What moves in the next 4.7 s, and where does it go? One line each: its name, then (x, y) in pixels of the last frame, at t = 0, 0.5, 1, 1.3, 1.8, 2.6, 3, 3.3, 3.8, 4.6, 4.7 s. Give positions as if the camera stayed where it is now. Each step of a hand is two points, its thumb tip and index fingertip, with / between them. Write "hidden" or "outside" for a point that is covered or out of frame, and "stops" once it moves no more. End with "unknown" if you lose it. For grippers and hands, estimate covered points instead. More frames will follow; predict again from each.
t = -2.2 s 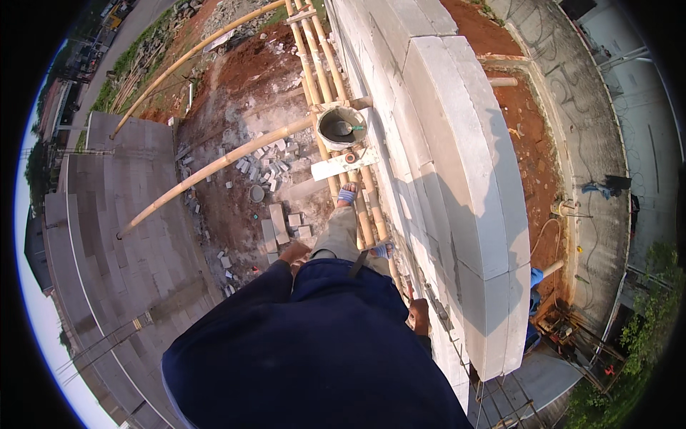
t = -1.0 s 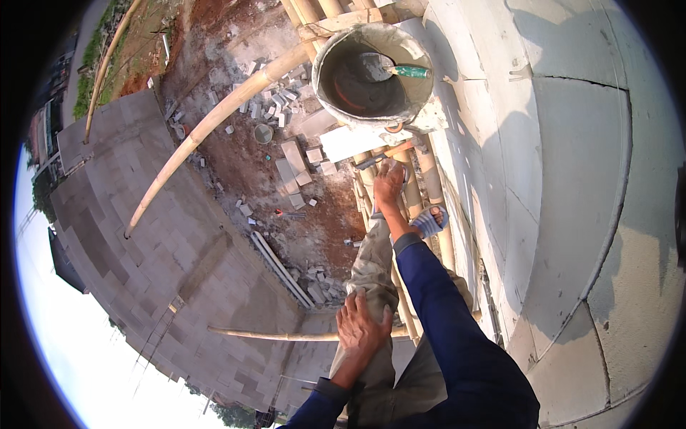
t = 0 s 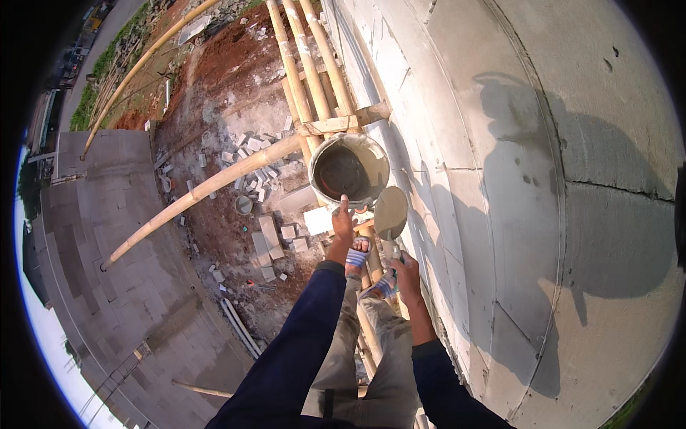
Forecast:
mortar bucket: (348, 171) (350, 170) (303, 238) (271, 286) (282, 291) (348, 307) (382, 340) (398, 337) (306, 296) (289, 347) (281, 338)
green-handled trowel: (391, 222) (415, 303) (449, 378) (455, 417) (477, 422) (494, 420) outside (433, 400) (456, 403) (474, 401) (473, 396)
left hand: (345, 205)/(344, 207) (344, 191)/(337, 196) (284, 248)/(279, 238) (255, 292)/(243, 277) (263, 291)/(261, 280) (319, 316)/(307, 295) (312, 332)/(313, 319) (313, 341)/(316, 322) (266, 301)/(264, 291) (258, 352)/(259, 335) (253, 345)/(257, 327)
right hand: (390, 260)/(388, 261) (407, 337)/(408, 342) (419, 398)/(429, 388) (434, 425)/(438, 420) (462, 427)/(464, 428) (470, 426)/(475, 423) outside/(459, 425) (415, 409)/(422, 396) (437, 411)/(440, 405) (456, 405)/(455, 403) (454, 403)/(453, 399)

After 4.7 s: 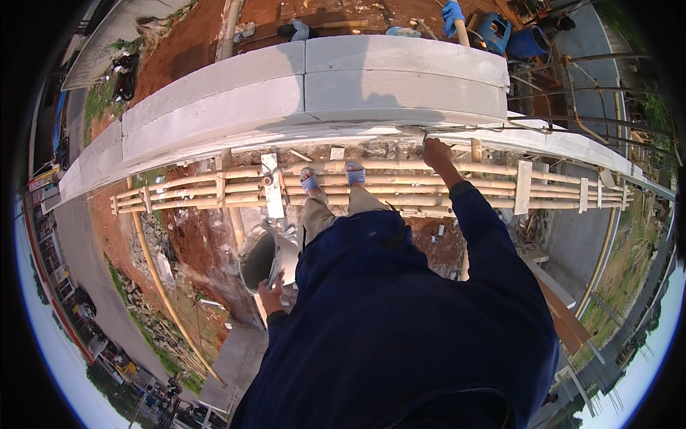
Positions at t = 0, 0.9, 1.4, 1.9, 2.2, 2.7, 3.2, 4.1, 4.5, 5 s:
mortar bucket: (267, 258) (250, 236) (247, 217) (260, 260) (267, 264) (268, 261) (268, 263) (276, 260) stops
green-handled trowel: (416, 130) (272, 177) (284, 155) (341, 135) (353, 128) (344, 128) (433, 128) (437, 129) (423, 129) (416, 131)
left hand: (274, 279)/(276, 272) (251, 266)/(254, 263) (249, 250)/(252, 245) (274, 272)/(270, 274) (280, 279)/(277, 283) (282, 275)/(284, 276) (286, 275)/(284, 282) (286, 275)/(285, 274) (287, 272)/(285, 278) (292, 273)/(289, 280)
right hand: (426, 149)/(428, 149) (284, 187)/(280, 176) (318, 171)/(311, 159) (363, 151)/(362, 149) (367, 150)/(368, 147) (356, 154)/(357, 150) (437, 148)/(439, 149) (438, 148)/(439, 149) (432, 151)/(434, 149) (423, 150)/(426, 150)

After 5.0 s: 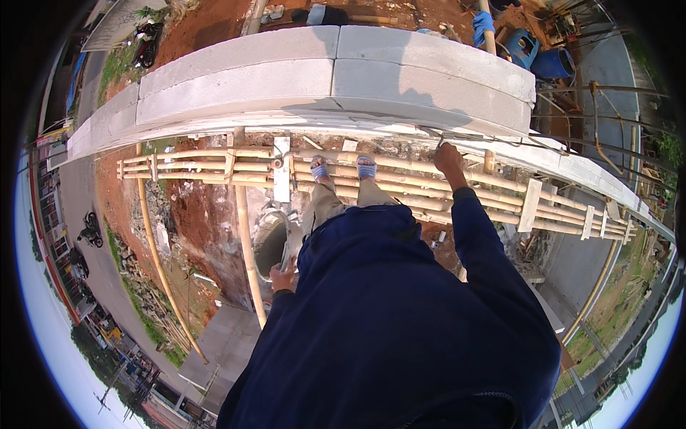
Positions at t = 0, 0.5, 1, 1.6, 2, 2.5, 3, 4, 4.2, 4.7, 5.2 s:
mortar bucket: (275, 243) (277, 243) (279, 247) (280, 246) (280, 241) (251, 205) (248, 187) (253, 181) stops
green-handled trowel: (433, 134) (407, 126) (418, 125) (358, 118) (391, 125) (273, 160) (252, 155) (271, 165) (265, 154) (288, 190) (274, 183)
left hand: (290, 260)/(287, 266) (295, 255)/(289, 261) (297, 258)/(287, 264) (299, 256)/(292, 261) (299, 253)/(293, 256) (257, 239)/(254, 235) (247, 220)/(242, 217) (250, 213)/(244, 210) (256, 214)/(249, 210) (249, 218)/(244, 218) (246, 222)/(242, 218)
right hand: (438, 154)/(440, 154) (414, 145)/(421, 147) (427, 143)/(436, 147) (376, 140)/(379, 140) (403, 149)/(406, 152) (303, 185)/(304, 170) (271, 171)/(273, 163) (289, 181)/(286, 170) (289, 172)/(289, 162) (296, 194)/(297, 185) (295, 197)/(302, 191)

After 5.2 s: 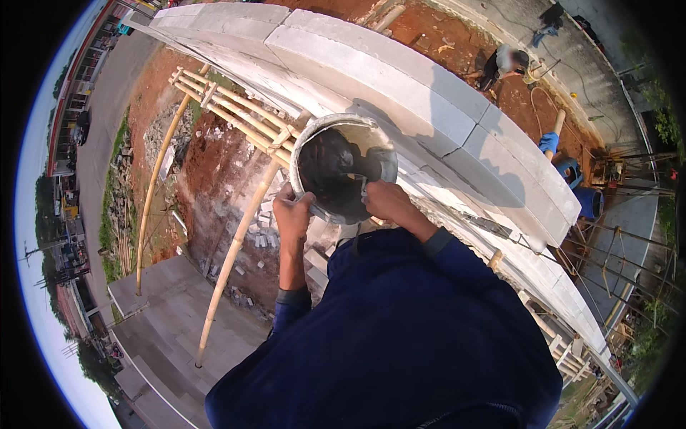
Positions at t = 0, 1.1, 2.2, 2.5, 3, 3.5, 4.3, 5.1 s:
mortar bucket: (343, 168) (337, 168) (327, 164) (330, 172) (345, 171) (351, 170) (345, 168) (332, 170)
green-handled trowel: (352, 179) (357, 152) (345, 144) (338, 167) (345, 166) (355, 184) (352, 185) (375, 193)
left hand: (311, 196)/(309, 191) (310, 201)/(306, 193) (292, 198)/(288, 182) (284, 200)/(283, 189) (299, 198)/(300, 190) (310, 199)/(310, 187) (301, 195)/(300, 189) (289, 192)/(288, 188)
right hand: (363, 202)/(369, 200) (358, 186)/(361, 182) (352, 178)/(352, 175) (345, 198)/(346, 194) (358, 198)/(358, 196) (369, 212)/(371, 210) (368, 211)/(369, 209) (398, 215)/(387, 223)

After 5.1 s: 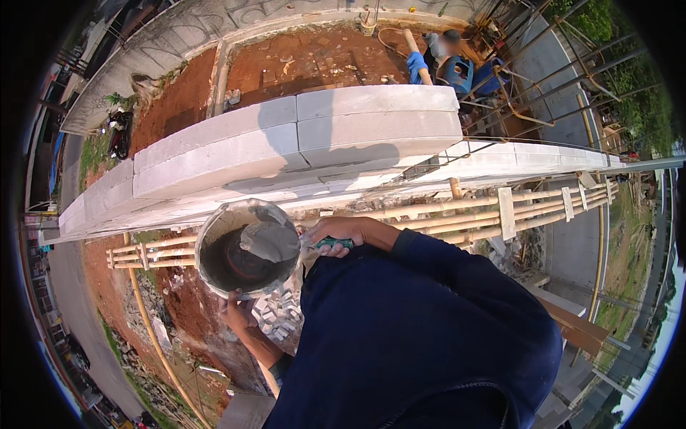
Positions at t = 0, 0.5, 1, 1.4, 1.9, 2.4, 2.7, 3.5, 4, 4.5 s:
mortar bucket: (249, 249) (249, 277) (262, 291) (259, 282) (242, 268) (245, 270) (248, 273) (247, 265) (245, 265) (225, 252)
green-handled trowel: (279, 242) (454, 121) (460, 114) (447, 124) (434, 120) (437, 105) (437, 108) (400, 126) (373, 128) (239, 224)
left hand: (233, 289)/(232, 287) (258, 299)/(246, 299) (271, 304)/(259, 306) (264, 292)/(253, 294) (259, 284)/(248, 285) (259, 284)/(248, 285) (260, 285)/(249, 286) (257, 279)/(247, 281) (258, 281)/(248, 283) (215, 284)/(212, 280)
right hand: (309, 242)/(309, 254) (468, 164)/(467, 156) (477, 147)/(481, 140) (460, 142)/(461, 151) (443, 143)/(450, 149) (449, 148)/(456, 138) (457, 152)/(461, 134) (427, 142)/(436, 147) (400, 147)/(411, 155) (268, 238)/(267, 225)

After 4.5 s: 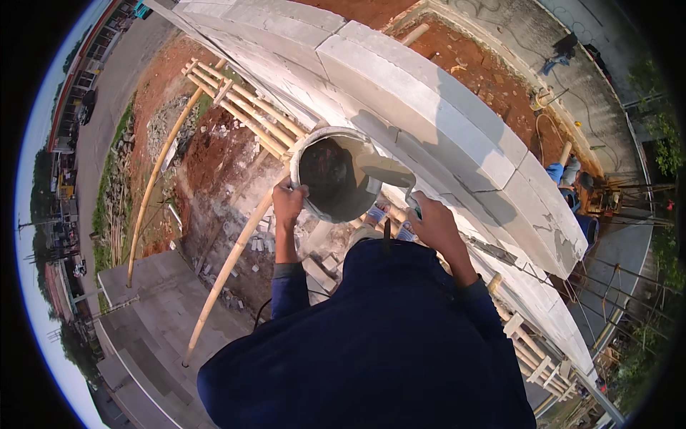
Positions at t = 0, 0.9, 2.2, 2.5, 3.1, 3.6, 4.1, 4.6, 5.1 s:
mortar bucket: (337, 175) (348, 169) (314, 204) (325, 194) (327, 186) (332, 188) (339, 180) (337, 170) (346, 166)
green-handled trowel: (393, 176) (348, 198) (575, 239) (541, 220) (546, 219) (569, 248) (465, 161) (359, 157) (341, 193)
left hand: (302, 191)/(299, 184) (301, 179)/(305, 173) (305, 223)/(301, 212) (315, 216)/(309, 207) (320, 207)/(313, 197) (326, 211)/(319, 200) (317, 194)/(315, 190) (315, 182)/(306, 180) (315, 187)/(311, 184)
right hand: (410, 212)/(414, 200) (364, 210)/(361, 217) (560, 265)/(563, 269) (535, 249)/(535, 252) (537, 238)/(532, 245) (560, 261)/(553, 267) (458, 208)/(459, 207) (371, 183)/(371, 177) (361, 205)/(360, 214)

